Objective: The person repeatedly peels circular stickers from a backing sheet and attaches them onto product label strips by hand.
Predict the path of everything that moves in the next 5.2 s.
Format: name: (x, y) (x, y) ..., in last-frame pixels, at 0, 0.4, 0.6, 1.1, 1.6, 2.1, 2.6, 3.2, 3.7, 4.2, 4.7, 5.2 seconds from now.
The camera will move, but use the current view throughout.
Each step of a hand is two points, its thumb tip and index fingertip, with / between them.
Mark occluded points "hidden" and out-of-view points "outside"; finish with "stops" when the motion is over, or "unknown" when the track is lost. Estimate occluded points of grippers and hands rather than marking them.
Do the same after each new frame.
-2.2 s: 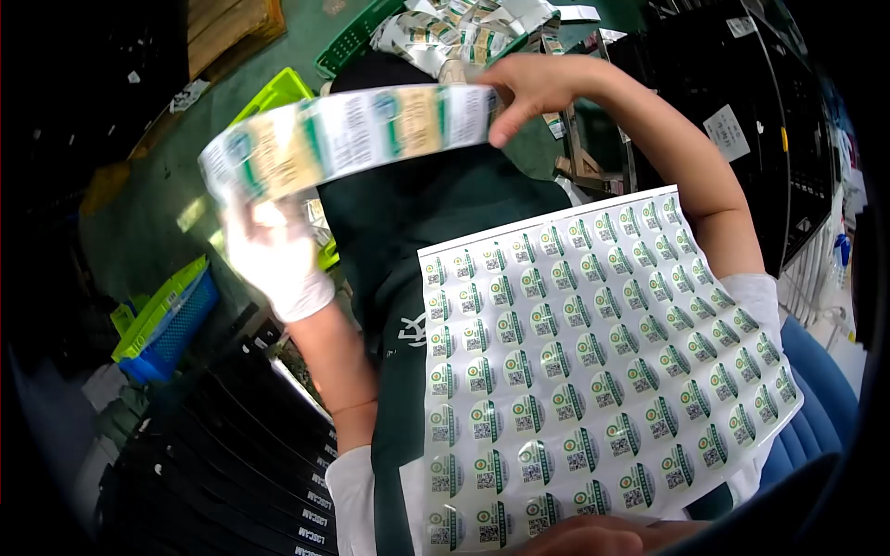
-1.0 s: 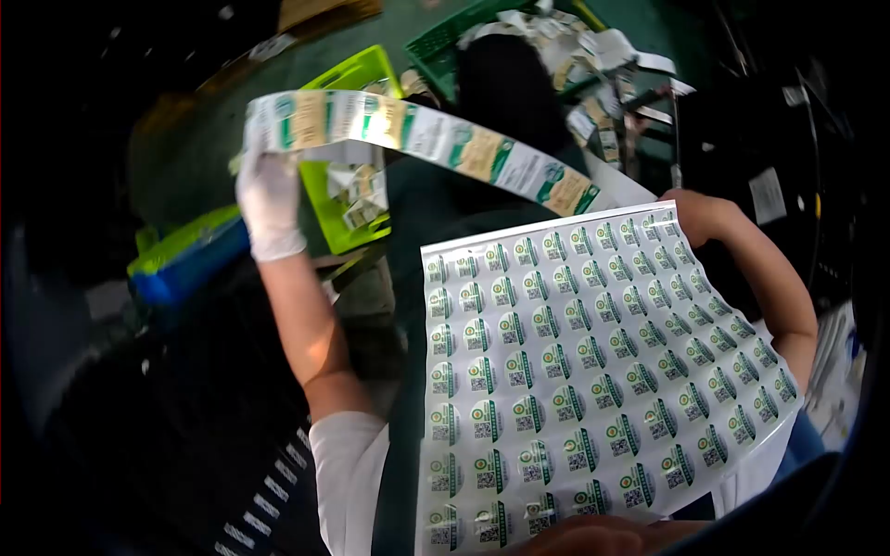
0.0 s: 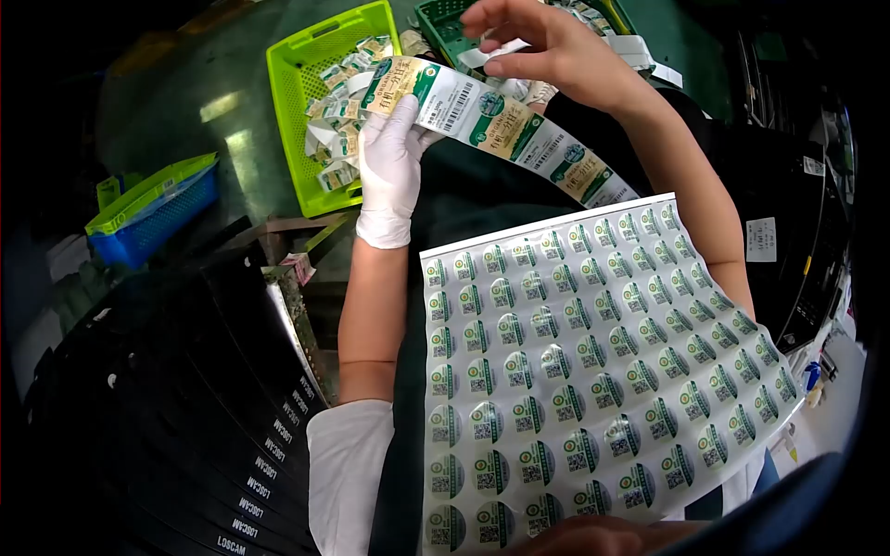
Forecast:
long product label strip: (473, 114) (467, 108) (463, 112) (503, 127) (487, 135) (472, 145) (387, 256) (613, 234) (627, 240) (655, 245) (615, 234) (609, 233)
sheet of round QR stickers: (591, 378) (591, 378) (591, 378) (591, 378) (591, 378) (591, 378) (552, 268) (534, 159) (516, 146) (530, 204) (524, 182) (502, 173)
left hand: (408, 98)/(415, 74) (415, 93)/(422, 71) (420, 94)/(433, 73) (465, 111)/(481, 89) (443, 124)/(455, 104) (382, 145)/(424, 106) (255, 274)/(301, 166) (430, 132)/(441, 117) (449, 151)/(446, 141) (436, 162)/(448, 158) (464, 165)/(449, 139) (421, 145)/(423, 145)
right hand: (496, 64)/(470, 26) (463, 68)/(427, 29) (457, 71)/(424, 29) (512, 92)/(502, 61) (488, 96)/(480, 76) (582, 63)/(549, 46) (677, 245)/(669, 214) (617, 167)/(634, 52) (620, 107)/(600, 107) (645, 142)/(627, 141) (600, 139)/(599, 132) (593, 124)/(587, 137)

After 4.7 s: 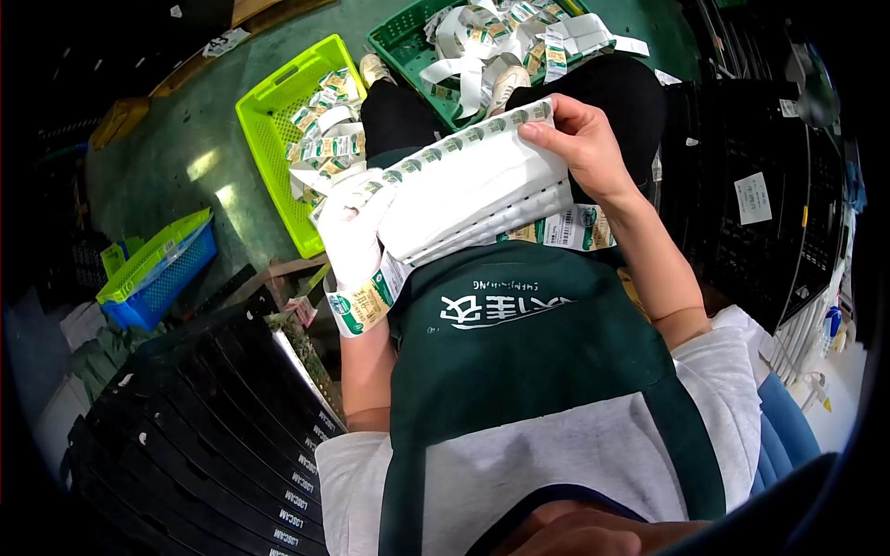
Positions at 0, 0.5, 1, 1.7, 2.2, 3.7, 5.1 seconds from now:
long product label strip: (563, 228) (556, 229) (600, 230) (540, 216) (432, 211) (403, 193) (442, 189)
sheet of round QR stickers: (470, 188) (445, 184) (466, 222) (488, 345) (485, 412) stops
left hand: (390, 193)/(374, 171) (345, 186)/(350, 184) (367, 174)/(357, 174) (359, 365)/(326, 345) (198, 334)/(194, 224) (346, 170)/(352, 152) (370, 174)/(383, 150)
right hand: (525, 131)/(525, 123) (513, 117)/(515, 132) (463, 188)/(489, 160) (569, 69)/(558, 4) (461, 203)/(415, 132) (394, 174)/(419, 165) (428, 158)/(427, 144)

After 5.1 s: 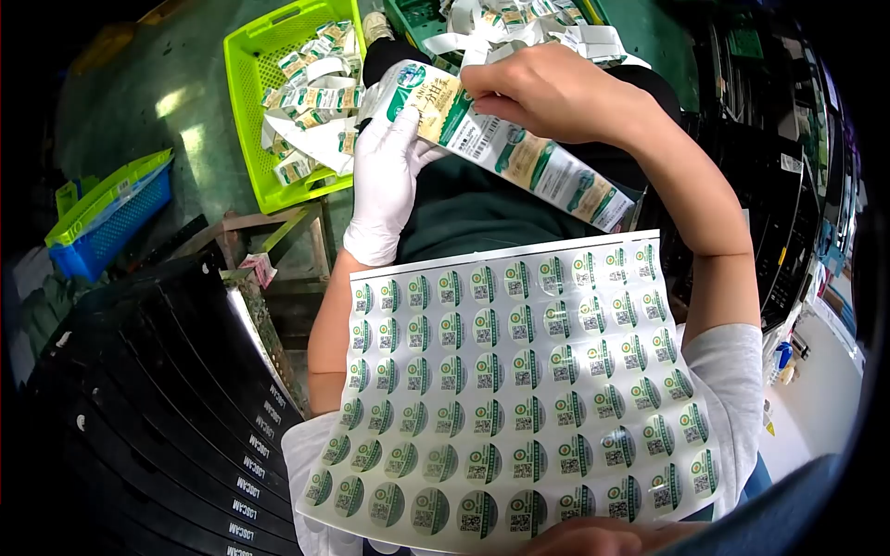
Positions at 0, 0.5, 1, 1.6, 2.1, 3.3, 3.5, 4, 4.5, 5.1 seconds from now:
long product label strip: (487, 142) (469, 135) (484, 134) (483, 147) (495, 118) (489, 123) (493, 120) (489, 134) (467, 126) (283, 323)
sheet of round QR stickers: (512, 393) (512, 393) (512, 393) (512, 393) (512, 393) (512, 393) (512, 393) (512, 393) (512, 393) (521, 227)
left hand: (407, 107)/(422, 87) (381, 102)/(411, 74) (356, 92)/(384, 67) (428, 112)/(435, 93) (455, 118)/(475, 104) (457, 106)/(471, 89) (418, 94)/(440, 79) (418, 97)/(440, 83) (374, 170)/(389, 82) (181, 317)/(318, 132)
right hand: (484, 105)/(487, 91) (434, 91)/(451, 89) (499, 119)/(500, 107) (465, 102)/(444, 67) (450, 52)/(457, 41) (466, 17)/(460, 4) (512, 75)/(484, 17) (495, 92)/(459, 58) (471, 68)/(465, 31) (710, 165)/(691, 157)

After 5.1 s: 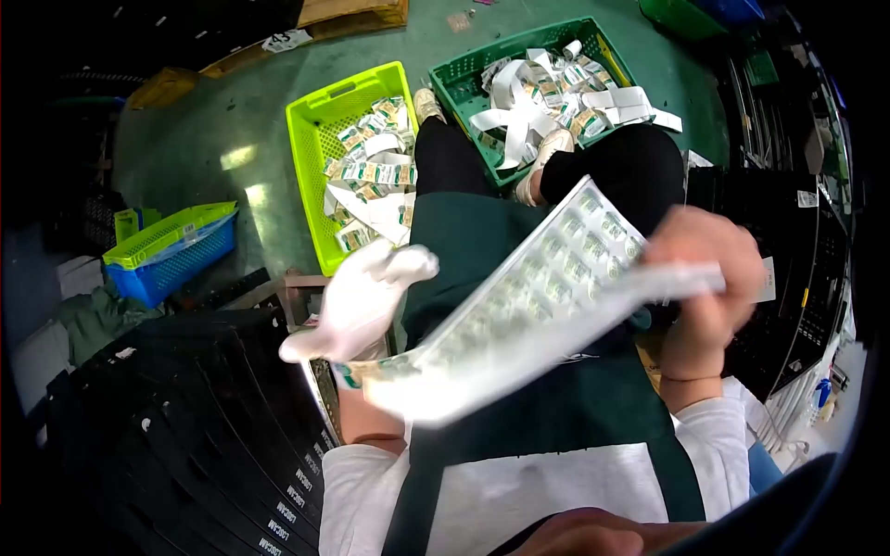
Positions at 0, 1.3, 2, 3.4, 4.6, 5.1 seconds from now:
long product label strip: (359, 373) (548, 312) (536, 327) (389, 217) (535, 239) (588, 248)
sheet of round QR stickers: (542, 306) (535, 249) (506, 238) (582, 441) stops
left hand: (280, 361)/(385, 246) (495, 219)/(496, 203) (495, 230)/(492, 228) (385, 57)/(366, 16) (497, 243)/(499, 219) (364, 235)/(365, 230)
right hand: (669, 255)/(650, 253) (501, 223)/(515, 210) (569, 221)/(549, 164) (539, 253)/(526, 206) (642, 327)/(657, 266) (666, 315)/(673, 249)

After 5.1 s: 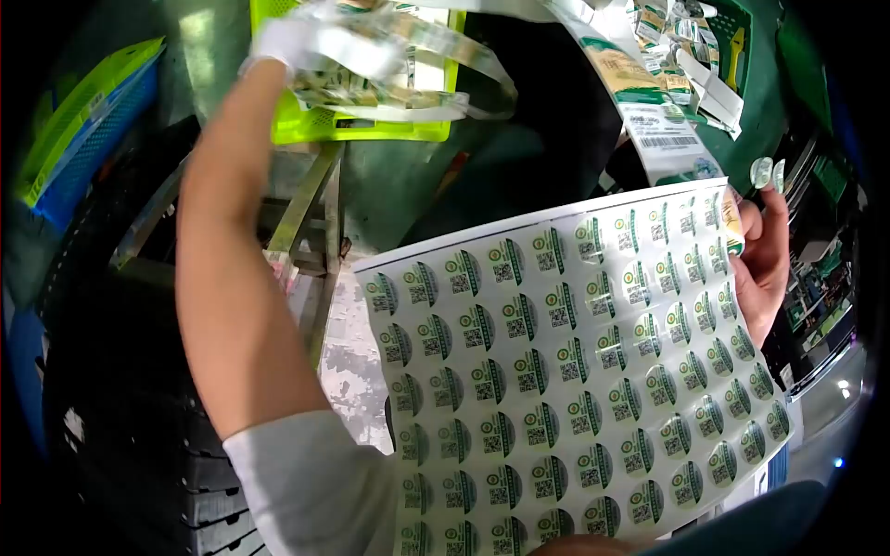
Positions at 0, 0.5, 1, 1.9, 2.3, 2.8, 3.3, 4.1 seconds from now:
long product label strip: (640, 104) (628, 73) (449, 21) outside outside outside outside outside
left hand: (304, 41)/(308, 35) (429, 39)/(423, 10) outside outside outside outside outside outside
right hand: (725, 256)/(750, 172) (712, 181)/(738, 112) (531, 97)/(533, 18) outside outside unknown

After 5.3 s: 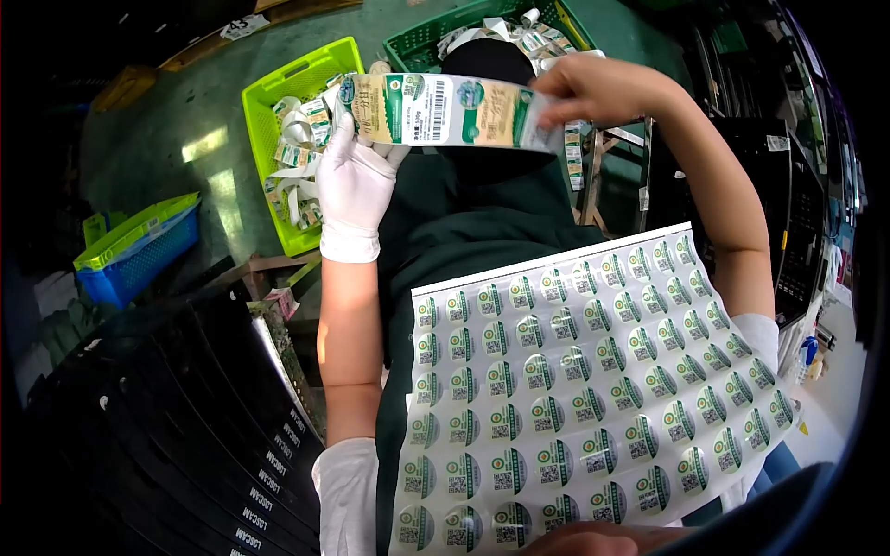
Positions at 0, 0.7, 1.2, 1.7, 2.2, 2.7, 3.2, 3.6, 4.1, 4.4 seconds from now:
long product label strip: (442, 111) (394, 158) (416, 172) (431, 176) (438, 171) (456, 135) (450, 139) (399, 143) (520, 211) (395, 194)
sheet of round QR stickers: (581, 392) (581, 392) (581, 392) (581, 392) (581, 392) (581, 392) (581, 392) (581, 392) (581, 392) (536, 303)
left hand: (338, 119)/(358, 83) (247, 139)/(246, 121) (308, 154)/(331, 120) (361, 144)/(377, 113) (348, 147)/(358, 119) (402, 134)/(412, 111) (394, 130)/(405, 108) (305, 178)/(317, 130) (313, 459)/(290, 381) (457, 337)/(439, 308)
right hand: (543, 129)/(540, 116) (556, 201)/(568, 178) (558, 145)/(528, 108) (427, 129)/(369, 111) (408, 120)/(399, 84) (434, 95)/(392, 57) (438, 93)/(387, 64) (442, 146)/(433, 118) (657, 117)/(631, 112) (684, 194)/(656, 182)

